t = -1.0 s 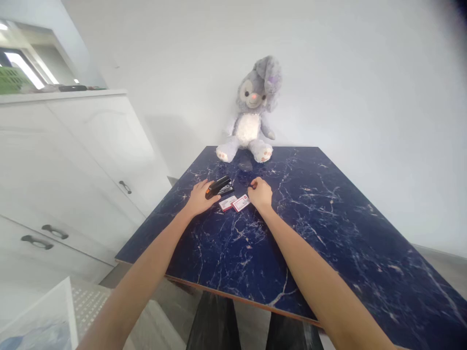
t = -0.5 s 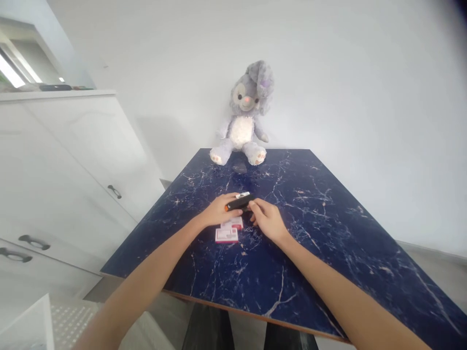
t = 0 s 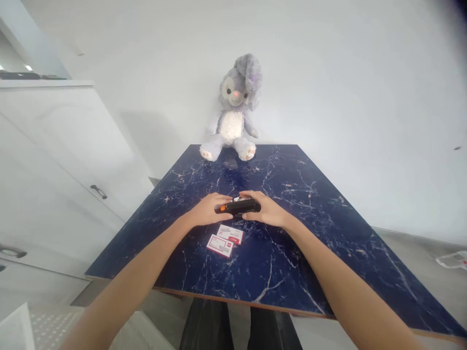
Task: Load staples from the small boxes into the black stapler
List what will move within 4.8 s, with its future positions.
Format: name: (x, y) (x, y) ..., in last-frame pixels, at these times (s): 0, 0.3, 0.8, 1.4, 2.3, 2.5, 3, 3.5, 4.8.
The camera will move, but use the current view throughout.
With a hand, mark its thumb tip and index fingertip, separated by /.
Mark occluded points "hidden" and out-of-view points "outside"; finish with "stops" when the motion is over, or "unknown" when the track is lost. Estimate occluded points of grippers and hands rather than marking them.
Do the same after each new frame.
small white box with black picture: (239, 198) (239, 198) (260, 200) (264, 201) (257, 198) (258, 200) stops
left hand: (232, 217)/(236, 206) (230, 217)/(232, 205) (224, 209)/(221, 202) (221, 200)/(223, 200) (220, 203)/(223, 198) (220, 202)/(223, 201) stops
right hand: (246, 216)/(241, 194) (247, 217)/(244, 197) (245, 213)/(245, 195) (261, 209)/(255, 200) (260, 207)/(249, 195) (262, 207)/(252, 197) (241, 232)/(236, 231) (231, 266)/(221, 246) (257, 222)/(251, 219)

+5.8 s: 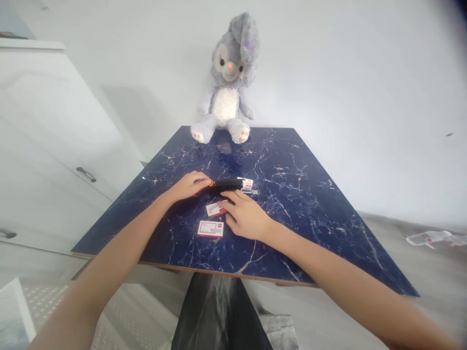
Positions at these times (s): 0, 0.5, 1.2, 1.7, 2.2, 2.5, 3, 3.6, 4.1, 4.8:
white and red staple box: (217, 208) (222, 189) (224, 185) (220, 180) (221, 183) (221, 184) (220, 183) (221, 177) (224, 180) (226, 182)
silver strip of staples: hidden hidden hidden hidden hidden hidden hidden (249, 164) (248, 210) (248, 210)
left hand: (210, 181)/(213, 184) (207, 173)/(209, 174) (214, 178)/(214, 177) (210, 174)/(210, 172) (214, 179)/(214, 177) (215, 180)/(213, 179) (214, 179)/(211, 179) (210, 173)/(207, 174) (213, 176)/(210, 176) (216, 181)/(211, 180)
right hand: (226, 214)/(217, 207) (230, 199)/(229, 186) (232, 197)/(233, 180) (237, 191)/(236, 179) (237, 190)/(233, 185) (238, 191)/(235, 189) (245, 183)/(240, 184) (254, 173)/(253, 174) (254, 176)/(252, 175) (243, 180)/(244, 182)

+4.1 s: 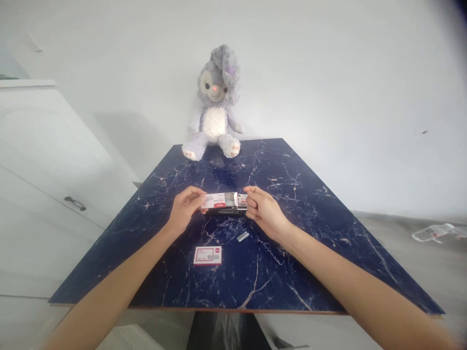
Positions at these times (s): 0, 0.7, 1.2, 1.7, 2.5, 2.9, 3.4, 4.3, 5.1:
white and red staple box: (217, 200) (220, 203) (218, 207) (222, 226) stops
silver strip of staples: (243, 236) (243, 236) (243, 236) (241, 245) (267, 183) (279, 179) (261, 186) (250, 199) (249, 207)
left hand: (206, 198)/(203, 197) (210, 203)/(205, 202) (210, 202)/(207, 204) (214, 211)/(212, 213) (201, 195)/(201, 187) (199, 193)/(197, 182) (201, 194)/(200, 183) (205, 198)/(206, 189) (206, 198)/(208, 191)
right hand: (248, 194)/(246, 192) (237, 199)/(238, 200) (239, 208)/(232, 211) (244, 246)/(240, 240) (261, 185)/(260, 190) (271, 179)/(271, 183) (259, 187)/(259, 185) (248, 203)/(241, 198) (249, 209)/(243, 205)

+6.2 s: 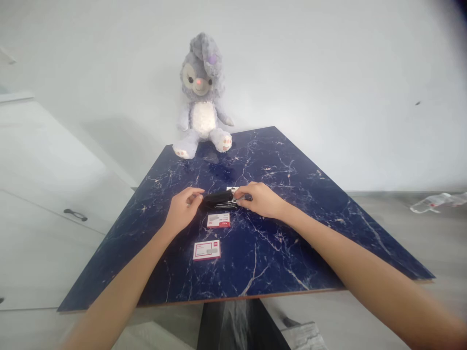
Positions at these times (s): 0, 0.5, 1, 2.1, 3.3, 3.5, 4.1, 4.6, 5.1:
left hand: (200, 197)/(204, 193) (201, 197)/(205, 196) (201, 197)/(205, 196) (207, 207)/(208, 192) (207, 211)/(207, 195) (210, 213)/(211, 196) (211, 213)/(212, 197) (213, 214)/(212, 198) (225, 217)/(221, 196)
right hand: (241, 201)/(236, 198) (240, 200)/(236, 199) (240, 201)/(236, 200) (248, 193)/(244, 192) (244, 200)/(245, 200) (242, 201)/(244, 202) (241, 201)/(244, 202) (241, 201)/(243, 202) (245, 193)/(241, 193)

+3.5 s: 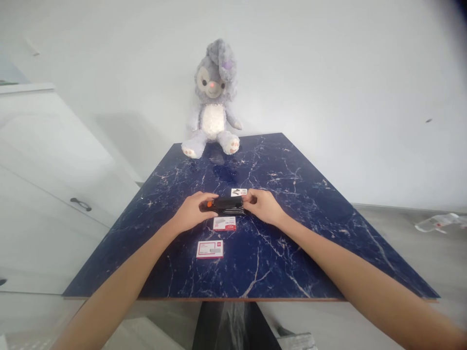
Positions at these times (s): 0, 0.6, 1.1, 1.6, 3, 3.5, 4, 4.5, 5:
black stapler with orange button: (224, 204) (224, 205) (224, 205) (232, 202) (241, 204) stops
white and red staple box: (225, 224) (225, 224) (225, 224) (225, 224) (244, 240) (221, 210) (230, 217) (224, 230) (226, 231)
white and red staple box: hidden hidden hidden (191, 204) (232, 212) (233, 217) stops
left hand: (215, 213)/(217, 197) (216, 213)/(218, 198) (218, 214)/(218, 199) (229, 219)/(227, 198) (239, 242)/(244, 225) (226, 222)/(229, 207) (229, 230)/(226, 214) (216, 241)/(210, 228) (223, 220)/(215, 220)
right hand: (247, 204)/(249, 205) (247, 204)/(249, 205) (246, 204)/(248, 205) (251, 197)/(247, 196) (238, 202)/(236, 186) stops

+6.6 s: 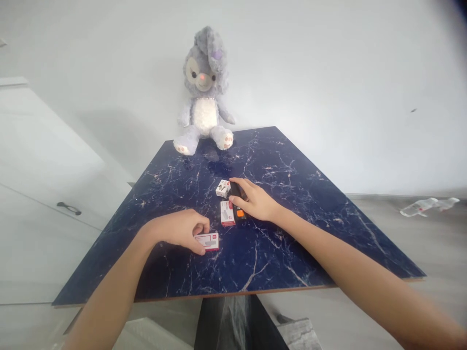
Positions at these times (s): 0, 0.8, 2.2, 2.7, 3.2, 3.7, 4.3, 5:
white staple box with red border: (208, 241) (212, 207) (228, 210) (229, 207) (229, 203) (231, 205) (230, 203) (232, 200)
left hand: (203, 250)/(199, 238) (213, 215)/(216, 192) (223, 188)/(230, 185) (227, 229)/(227, 184) (227, 223)/(225, 182) (226, 224)/(224, 182) (226, 222)/(224, 182) (230, 219)/(228, 183)
right hand: (233, 197)/(230, 181) (233, 198)/(230, 180) (236, 191)/(232, 179) (237, 191)/(232, 179) (234, 198)/(235, 175) (234, 198)/(239, 175) (234, 201)/(242, 175) (237, 195)/(242, 187)

